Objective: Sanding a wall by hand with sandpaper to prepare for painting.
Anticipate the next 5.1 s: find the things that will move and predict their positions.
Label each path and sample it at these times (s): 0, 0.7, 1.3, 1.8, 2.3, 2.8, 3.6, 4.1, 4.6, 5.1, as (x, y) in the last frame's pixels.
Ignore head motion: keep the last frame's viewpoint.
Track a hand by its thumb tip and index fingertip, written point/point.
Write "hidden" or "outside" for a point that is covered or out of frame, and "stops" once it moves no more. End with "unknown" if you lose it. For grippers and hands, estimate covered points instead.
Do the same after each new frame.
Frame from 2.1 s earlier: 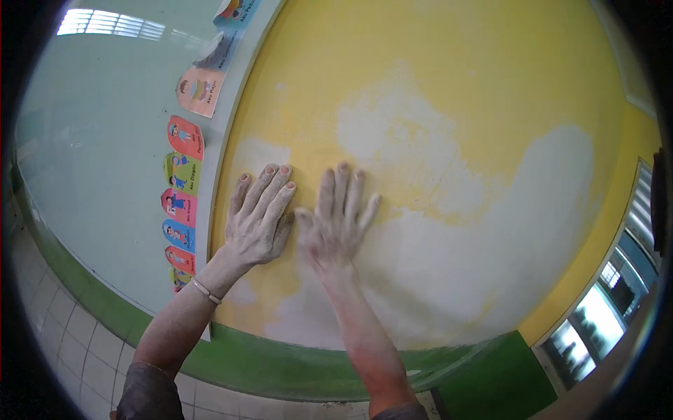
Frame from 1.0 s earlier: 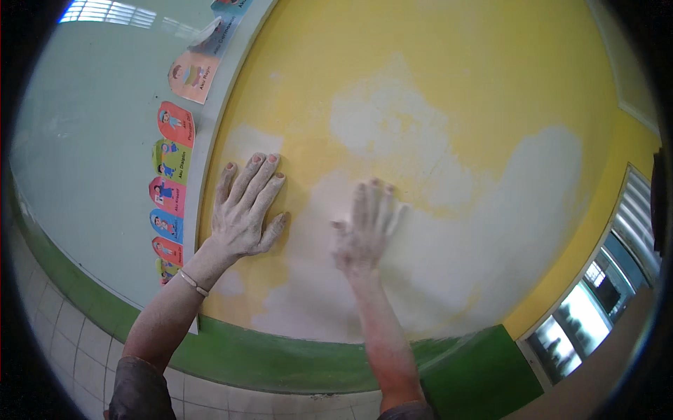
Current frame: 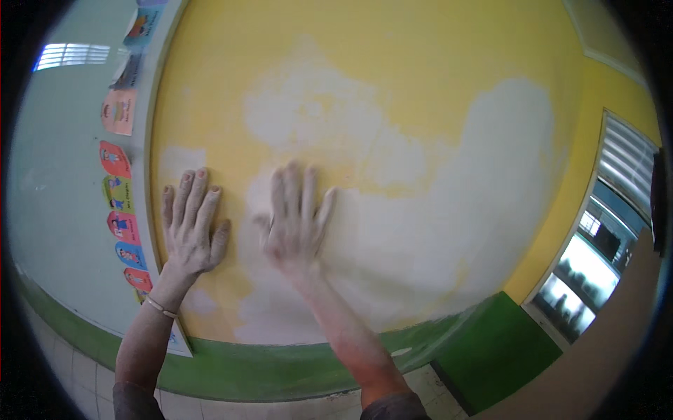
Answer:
small piece of sandpaper: (297, 215) hidden hidden hidden hidden (397, 245) (461, 172) (474, 142) (462, 137) (439, 181)
left hand: (223, 222)/(213, 188) (219, 219)/(207, 183) (260, 229)/(257, 190) (273, 253)/(266, 219) (266, 273)/(258, 241) (329, 240)/(325, 204) (350, 208)/(330, 173) (339, 207)/(316, 170) (289, 220)/(270, 180) (270, 236)/(254, 196)
right hand: (260, 216)/(282, 173) (317, 238)/(337, 204) (365, 229)/(389, 198) (355, 251)/(378, 220) (330, 273)/(342, 245) (370, 243)/(389, 215) (440, 144)/(471, 126) (451, 109)/(482, 95) (435, 99)/(464, 82) (423, 154)/(456, 136)

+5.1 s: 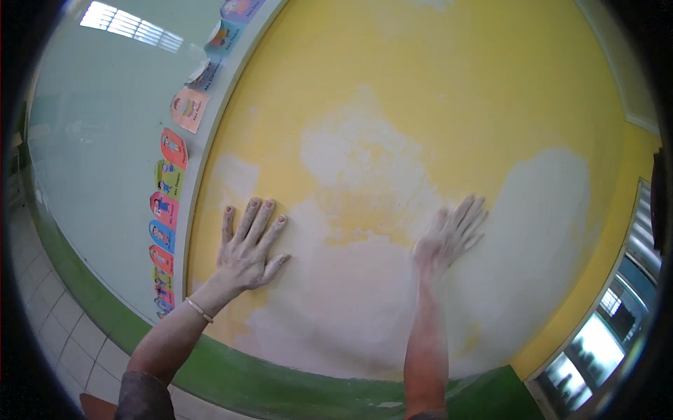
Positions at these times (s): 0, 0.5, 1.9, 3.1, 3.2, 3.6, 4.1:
small piece of sandpaper: (450, 237) (426, 225) hidden hidden hidden hidden hidden
left hand: (285, 257)/(280, 218) (274, 262)/(273, 227) (261, 253)/(261, 220) unknown
right hand: (439, 210)/(472, 197) (407, 199)/(441, 184) (303, 272)/(330, 245) (351, 309)/(380, 293) (397, 302)/(424, 293) (318, 317)/(343, 303) (310, 313)/(337, 298)

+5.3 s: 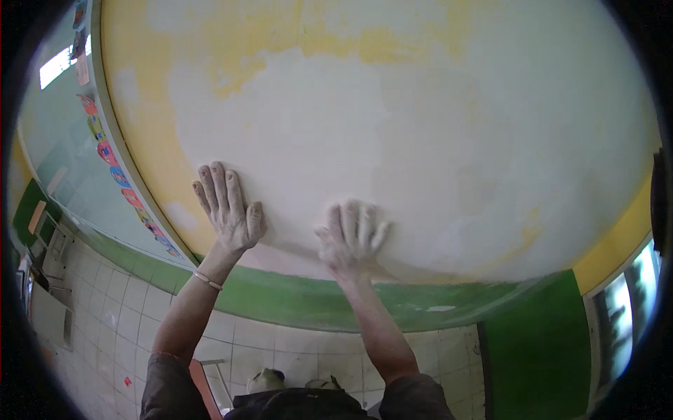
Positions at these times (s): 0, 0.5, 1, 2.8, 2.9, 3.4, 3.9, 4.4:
left hand: (255, 205)/(232, 170) (288, 217)/(274, 183) (293, 229)/(278, 204) (272, 243)/(258, 227) (274, 243)/(259, 227) (270, 239)/(255, 226) (267, 238)/(249, 224) (259, 233)/(245, 221)
right hand: (321, 231)/(334, 205) (356, 177)/(398, 142) (402, 174)/(440, 163) (341, 246)/(351, 231) (355, 245)/(370, 232) unknown

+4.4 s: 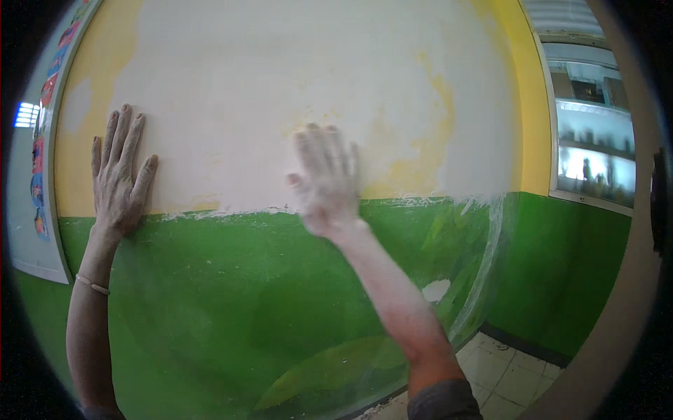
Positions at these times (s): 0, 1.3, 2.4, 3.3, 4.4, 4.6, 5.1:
small piece of sandpaper: hidden (382, 160) (290, 129) (150, 181) (182, 194) hidden hidden
left hand: (143, 158)/(135, 114) (163, 157)/(151, 111) (119, 190)/(103, 154) (98, 192)/(87, 160) (91, 191)/(72, 163) (95, 190)/(78, 160) (196, 177)/(180, 133)
right hand: (293, 166)/(307, 125) (344, 129)/(374, 105) (246, 106)/(272, 67) (124, 189)/(119, 144) (144, 212)/(129, 169) (272, 160)/(283, 118) (405, 253)/(418, 237)

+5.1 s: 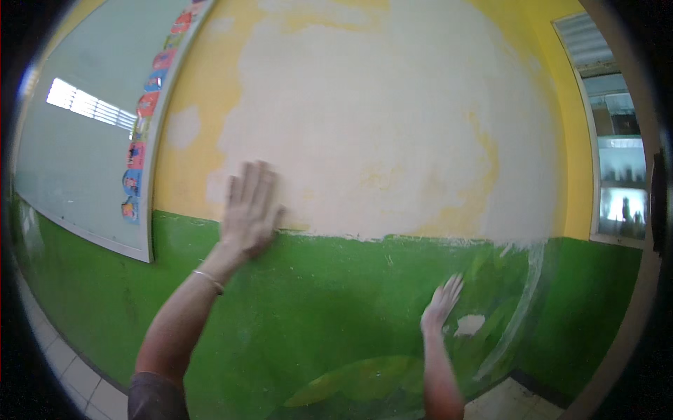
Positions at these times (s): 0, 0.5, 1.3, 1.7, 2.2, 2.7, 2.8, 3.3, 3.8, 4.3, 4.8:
left hand: (278, 208)/(267, 173) (352, 240)/(364, 208) (318, 229)/(312, 192) (310, 208)/(304, 169) (230, 169)/(205, 144) (316, 196)/(309, 157) unknown
right hand: (440, 287)/(453, 275) (389, 327)/(393, 320) (357, 367)/(361, 358) (337, 390)/(339, 381) (343, 397)/(343, 388) (341, 395)/(340, 387) (342, 397)/(341, 389) outside/(349, 414) (344, 419)/(344, 412) (338, 410)/(335, 402) (334, 416)/(330, 408)

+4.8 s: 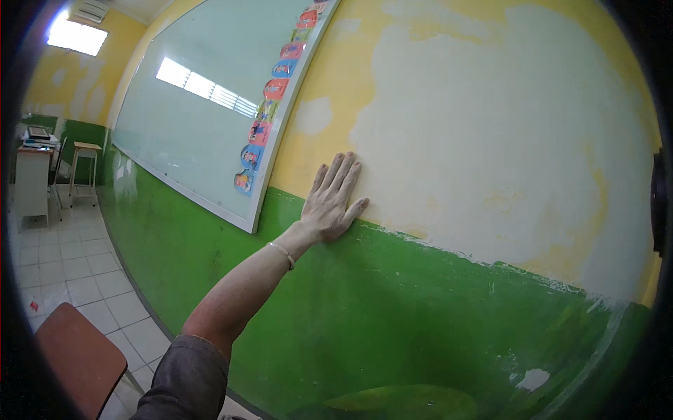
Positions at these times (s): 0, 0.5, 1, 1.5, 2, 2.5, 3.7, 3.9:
left hand: (362, 197)/(351, 160) (331, 140)/(308, 116) (393, 198)/(376, 157) (388, 240)/(393, 198) (362, 160)/(330, 138) (434, 98)/(412, 67) (481, 67)/(473, 48) (504, 82)/(502, 66)
right hand: outside outside outside outside outside/(352, 416) (378, 383)/(375, 375) outside outside

